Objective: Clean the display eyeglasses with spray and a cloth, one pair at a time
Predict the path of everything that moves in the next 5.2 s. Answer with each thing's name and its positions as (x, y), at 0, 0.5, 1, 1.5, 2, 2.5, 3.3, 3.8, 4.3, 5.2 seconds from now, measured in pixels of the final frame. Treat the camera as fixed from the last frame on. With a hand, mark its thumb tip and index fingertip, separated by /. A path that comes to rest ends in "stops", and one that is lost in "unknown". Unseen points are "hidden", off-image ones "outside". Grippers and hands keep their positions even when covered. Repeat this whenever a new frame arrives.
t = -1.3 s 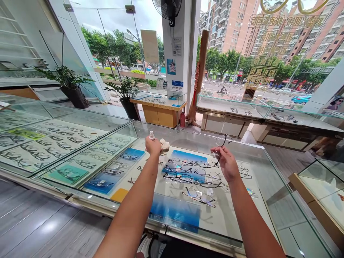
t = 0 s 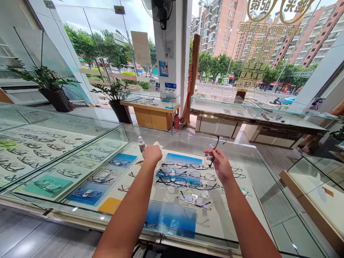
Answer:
black half-rim eyeglasses: (214, 152) (214, 152) (213, 152) (207, 155) (204, 157) (204, 158) (203, 158) (201, 158) (203, 158) (211, 154)
beige cleaning cloth: (157, 146) (160, 142) (182, 141) (198, 148) (203, 151) (202, 151) (197, 152) (197, 152) (198, 152) (195, 152)
left hand: (161, 156)/(158, 151) (159, 145)/(157, 140) (180, 139)/(179, 133) (192, 143)/(195, 143) (199, 148)/(203, 150) (201, 155)/(202, 156) (198, 147)/(200, 153) (200, 148)/(199, 154) (204, 155)/(202, 152) (191, 140)/(196, 148)
right hand: (213, 151)/(210, 153) (213, 150)/(210, 153) (213, 151)/(209, 153) (205, 156)/(202, 160) (202, 158)/(201, 164) (203, 159)/(201, 166) (202, 158)/(200, 163) (199, 158)/(198, 164) (202, 157)/(200, 163) (213, 151)/(210, 155)

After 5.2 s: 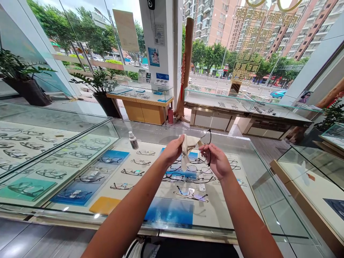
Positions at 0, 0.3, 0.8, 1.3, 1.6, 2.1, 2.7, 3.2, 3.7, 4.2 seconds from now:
black half-rim eyeglasses: (208, 148) (212, 145) (194, 152) (191, 157) (195, 145) (199, 149) (201, 152) stops
beige cleaning cloth: (191, 147) (189, 156) (185, 161) (191, 162) (195, 153) (195, 154) (196, 156) (197, 157) (195, 154) (196, 153)
left hand: (186, 134)/(192, 143) (192, 142)/(195, 153) (189, 144)/(194, 157) (193, 158)/(196, 161) (195, 149)/(197, 150) (201, 156)/(201, 154) (201, 150)/(202, 152) (202, 151)/(197, 156) (203, 155)/(202, 152) (199, 148)/(199, 151)
right hand: (209, 145)/(206, 149) (212, 141)/(208, 146) (200, 157)/(195, 158) (204, 153)/(192, 155) (205, 143)/(202, 139) (201, 144)/(200, 145) (203, 145)/(201, 147) (202, 146)/(201, 149) (201, 147)/(199, 149) (205, 144)/(204, 148)

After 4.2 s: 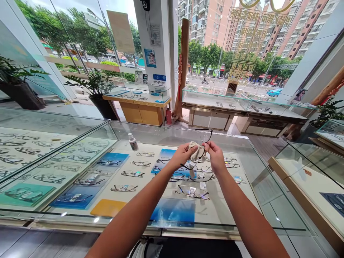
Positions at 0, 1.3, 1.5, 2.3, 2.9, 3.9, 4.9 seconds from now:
black half-rim eyeglasses: (202, 151) (194, 154) (195, 145) (203, 148) stops
beige cleaning cloth: (196, 153) (189, 159) (189, 155) (196, 155) (197, 157) stops
left hand: (199, 147)/(199, 150) (191, 147)/(196, 154) (190, 141)/(196, 146) (201, 151)/(202, 151) (201, 149)/(201, 154) (199, 147)/(199, 153) (204, 157)/(202, 153)
right hand: (205, 143)/(203, 147) (201, 150)/(195, 156) (202, 142)/(199, 142) (203, 144)/(201, 147) (202, 146)/(199, 149) (202, 145)/(201, 147) (203, 145)/(201, 147)

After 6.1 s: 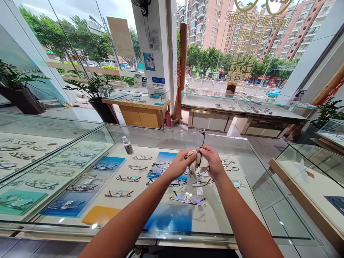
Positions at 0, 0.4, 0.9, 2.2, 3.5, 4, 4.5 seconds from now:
black half-rim eyeglasses: (199, 150) (198, 150) (198, 150) (200, 150) (204, 147) (208, 144) (207, 143)
beige cleaning cloth: (197, 161) (195, 161) (197, 160) (196, 160) (193, 159) (169, 142) (137, 150)
left hand: (198, 154)/(197, 160) (201, 159)/(197, 158) (201, 163)/(199, 158) (199, 161)/(200, 157) (195, 150)/(196, 155) (164, 134)/(167, 134) (154, 137)/(142, 134)
right hand: (200, 149)/(199, 152) (198, 150)/(197, 152) (199, 148)/(198, 151) (199, 149)/(199, 150) (204, 146)/(204, 146) (208, 143)/(209, 143) (207, 144)/(206, 143)

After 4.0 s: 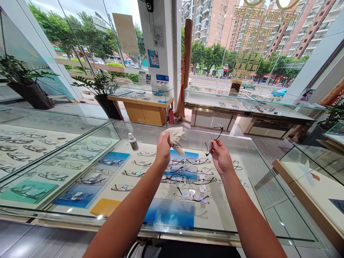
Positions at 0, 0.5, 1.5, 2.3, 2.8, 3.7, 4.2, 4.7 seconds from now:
black half-rim eyeglasses: (213, 142) (212, 142) (201, 146) (197, 139) (201, 100) stops
beige cleaning cloth: (175, 139) (143, 146) stops
left hand: (169, 131)/(171, 132) (159, 134)/(147, 131) (199, 152)/(197, 137) (191, 144)/(183, 131) (187, 114)/(162, 79) (191, 106)/(174, 84) (190, 107)/(169, 85) (190, 107)/(170, 86)
right hand: (213, 142)/(214, 141) (212, 142)/(211, 142) (208, 147)/(204, 148) (205, 147)/(213, 133) (218, 118)/(238, 96) (218, 112)/(233, 98) (217, 111)/(230, 96) (216, 113)/(230, 96)

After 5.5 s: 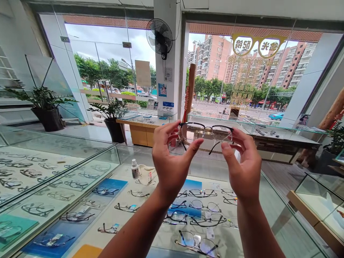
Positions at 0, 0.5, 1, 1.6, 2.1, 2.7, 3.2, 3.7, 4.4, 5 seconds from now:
black half-rim eyeglasses: (206, 133) (213, 134) (213, 134) (210, 132) (208, 130) (208, 133) (214, 134) (216, 136) (211, 135) (210, 154)
left hand: (201, 141)/(182, 122) (204, 141)/(188, 127) (204, 140)/(189, 126) (203, 140)/(185, 122) (200, 138)/(185, 122) (202, 140)/(185, 121) (206, 143)/(191, 123) (206, 144)/(193, 123) (205, 142)/(191, 123) (206, 158)/(204, 132)

